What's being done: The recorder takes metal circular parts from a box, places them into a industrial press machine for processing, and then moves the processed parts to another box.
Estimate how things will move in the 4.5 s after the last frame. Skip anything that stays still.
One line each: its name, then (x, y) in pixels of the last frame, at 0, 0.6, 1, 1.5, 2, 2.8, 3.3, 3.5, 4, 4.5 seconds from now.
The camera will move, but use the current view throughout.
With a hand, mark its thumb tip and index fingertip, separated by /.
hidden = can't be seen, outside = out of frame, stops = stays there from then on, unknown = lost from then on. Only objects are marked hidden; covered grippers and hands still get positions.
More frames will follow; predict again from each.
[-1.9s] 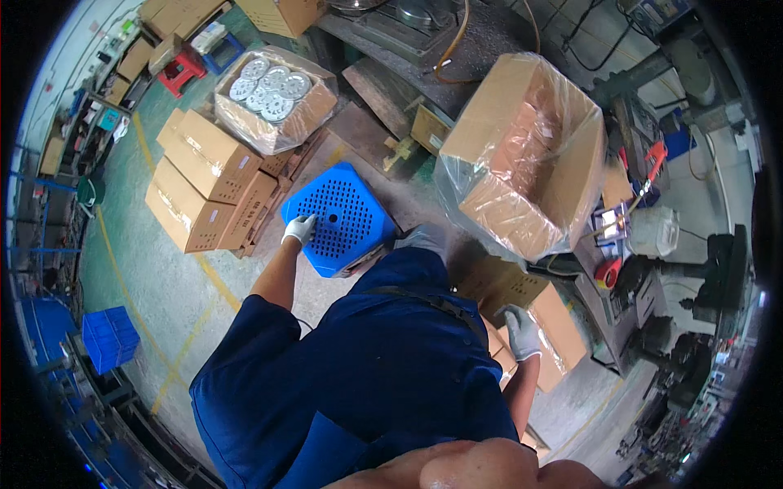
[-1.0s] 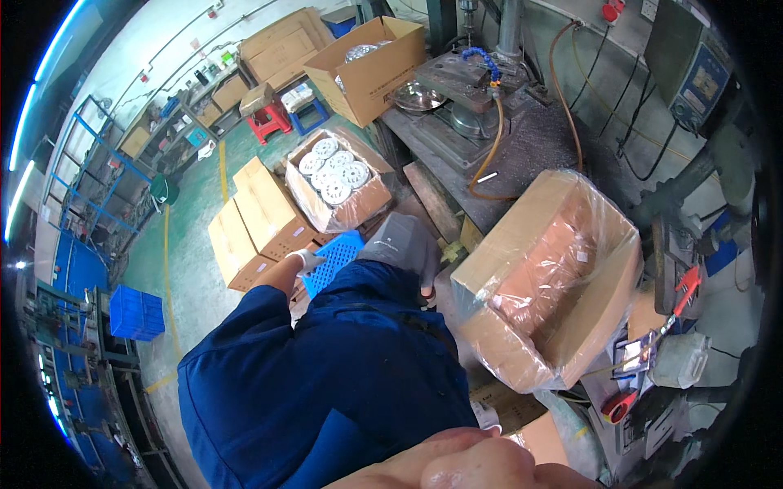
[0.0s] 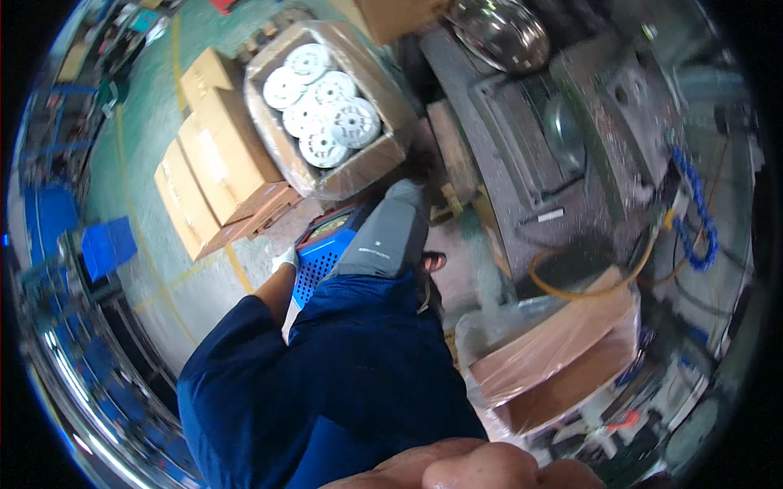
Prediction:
blue plastic stool: (325, 254) (334, 222) (306, 200) (306, 200) (306, 200) hidden hidden hidden hidden hidden
round metal disc part: (307, 64) (307, 64) (307, 64) (313, 66) (323, 77) (468, 208) (504, 181) (496, 182) (592, 64) (625, 81)
left hand: (294, 242)/(277, 254) (315, 236)/(302, 249) (316, 167)/(290, 148) (322, 72)/(292, 51) (305, 68)/(306, 62) (466, 146)/(491, 233) (483, 184)/(499, 160) (511, 172)/(508, 121) (615, 58)/(583, 9) (652, 87)/(611, 37)
right hand: (465, 371)/(467, 369) (457, 334)/(462, 331) (423, 288)/(430, 287) (438, 279)/(444, 278) (456, 310)/(460, 307) (506, 250)/(512, 226) (516, 237)/(512, 212) (520, 233)/(516, 210) (486, 262)/(482, 241) (458, 288)/(452, 282)

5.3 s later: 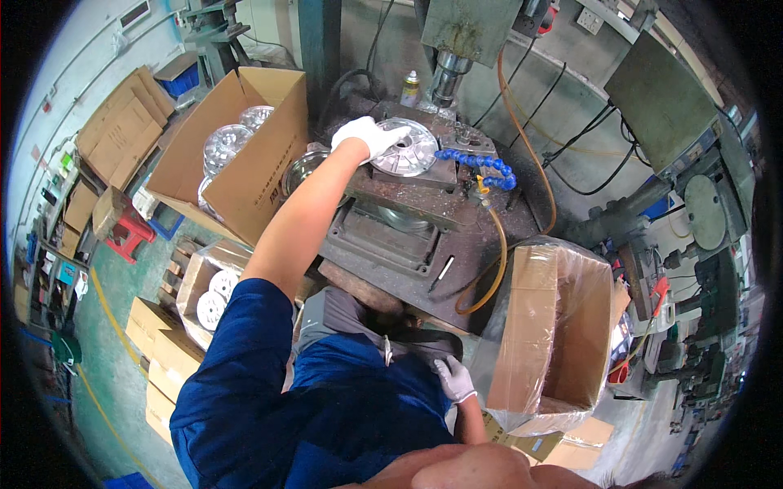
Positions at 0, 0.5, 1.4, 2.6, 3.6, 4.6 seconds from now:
small brush: hidden hidden hidden (290, 189) (346, 127) (429, 120)
left hand: (410, 133)/(371, 131) (408, 131)/(368, 127) (406, 132)/(368, 130) (299, 191)/(289, 191) (328, 142)/(323, 132) (412, 134)/(405, 120)
right hand: (438, 362)/(444, 359) (440, 363)/(445, 358) (441, 361)/(444, 357) (443, 379)/(449, 375) (445, 368)/(452, 361) (450, 377)/(455, 370)

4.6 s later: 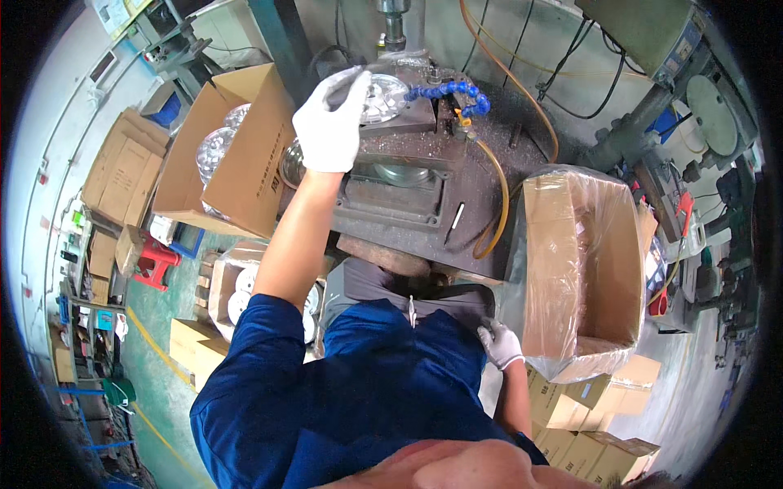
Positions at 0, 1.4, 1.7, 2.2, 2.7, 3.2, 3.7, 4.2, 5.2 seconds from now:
round metal disc part: (378, 98) (378, 98) (378, 98) (384, 100) (381, 98) (381, 99) (381, 100) (381, 99) (402, 294)
small brush: (382, 65) (304, 174) hidden hidden hidden hidden hidden hidden hidden
left hand: (368, 82)/(359, 72) (310, 178)/(296, 175) (328, 102)/(295, 101) (375, 80)/(344, 90) (374, 85)/(347, 97) (374, 85)/(345, 97) (373, 84)/(345, 96) (375, 85)/(347, 98) (388, 251)/(404, 256)
right hand: (481, 328)/(486, 321) (479, 327)/(484, 316) (467, 333)/(477, 324) (453, 342)/(457, 328) (438, 329)/(440, 316) (437, 325)/(440, 313) (437, 327)/(440, 313) (443, 327)/(450, 314) (442, 308)/(434, 283)

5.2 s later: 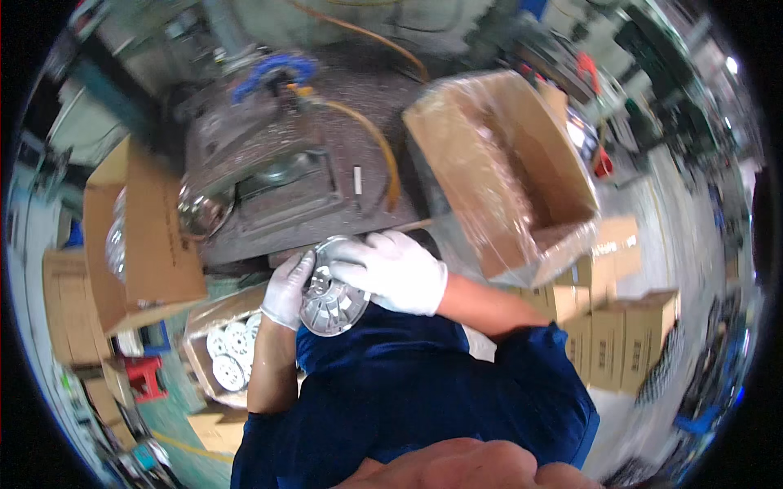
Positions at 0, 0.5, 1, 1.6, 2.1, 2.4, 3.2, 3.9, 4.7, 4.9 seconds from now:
round metal disc part: (330, 287) (503, 132) (470, 144) (473, 142) hidden hidden hidden hidden hidden hidden
round metal disc part: hidden hidden hidden (264, 330) (264, 330) (268, 331) (270, 286) (204, 131) (218, 116) (218, 117)
left hand: (298, 253)/(318, 248) (458, 268)/(483, 233) (488, 209)/(487, 208) (373, 297)/(379, 278) (256, 356)/(253, 363) (269, 327)/(262, 337) (228, 292)/(221, 258) (205, 120)/(182, 128) (224, 101)/(204, 123) (225, 102)/(206, 124)
right hand: (372, 282)/(348, 263) (519, 134)/(517, 135) (486, 142)/(486, 142) (480, 140)/(493, 143) (449, 226)/(447, 218) (397, 270)/(399, 256) (304, 245)/(296, 210) (346, 275)/(336, 256) (385, 270)/(381, 263) (387, 272)/(382, 265)

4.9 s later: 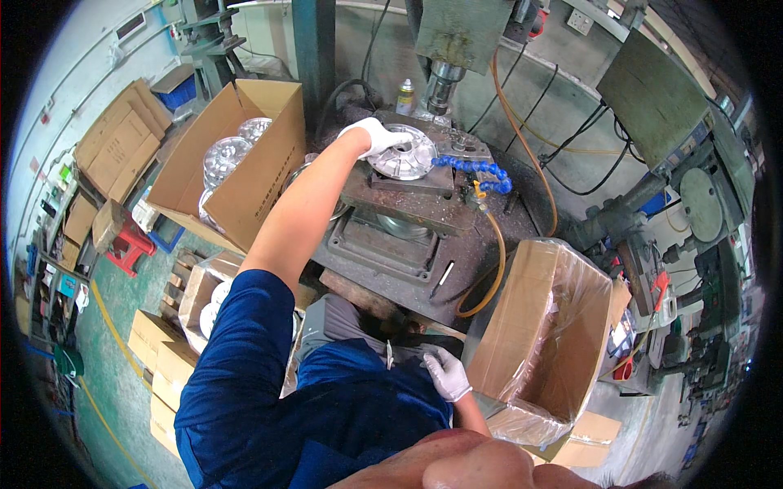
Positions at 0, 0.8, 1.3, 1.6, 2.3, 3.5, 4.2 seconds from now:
round metal disc part: (403, 152) (399, 152) (399, 152) (399, 152) (399, 152) (401, 148) (490, 358)
left hand: (411, 142)/(377, 141) (408, 145)/(374, 138) (409, 144)/(375, 139) (407, 144)/(377, 140) (406, 144)/(377, 139) (402, 121)/(370, 114) (397, 296)/(402, 295)
right hand: (427, 357)/(425, 349) (432, 354)/(432, 346) (424, 361)/(426, 352) (425, 361)/(426, 351) (420, 361)/(423, 351) (428, 370)/(431, 358) (470, 354)/(473, 342)

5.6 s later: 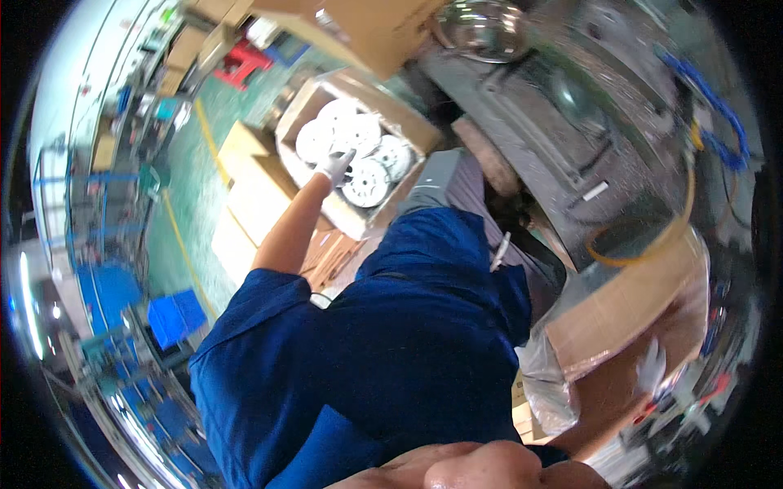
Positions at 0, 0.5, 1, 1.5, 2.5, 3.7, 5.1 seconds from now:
round metal disc part: (360, 132) (366, 139) (374, 125) (543, 205) (603, 24) stops
left hand: (353, 150)/(351, 155) (351, 131)/(352, 134) (349, 134)/(355, 132) (494, 102)/(500, 76) (621, 16)/outside stops
right hand: (641, 349)/(651, 339) (596, 344)/(603, 328) (543, 271)/(525, 264) (585, 241)/(614, 209) (511, 302)/(528, 282) (518, 292)/(533, 274) (523, 295)/(538, 276)

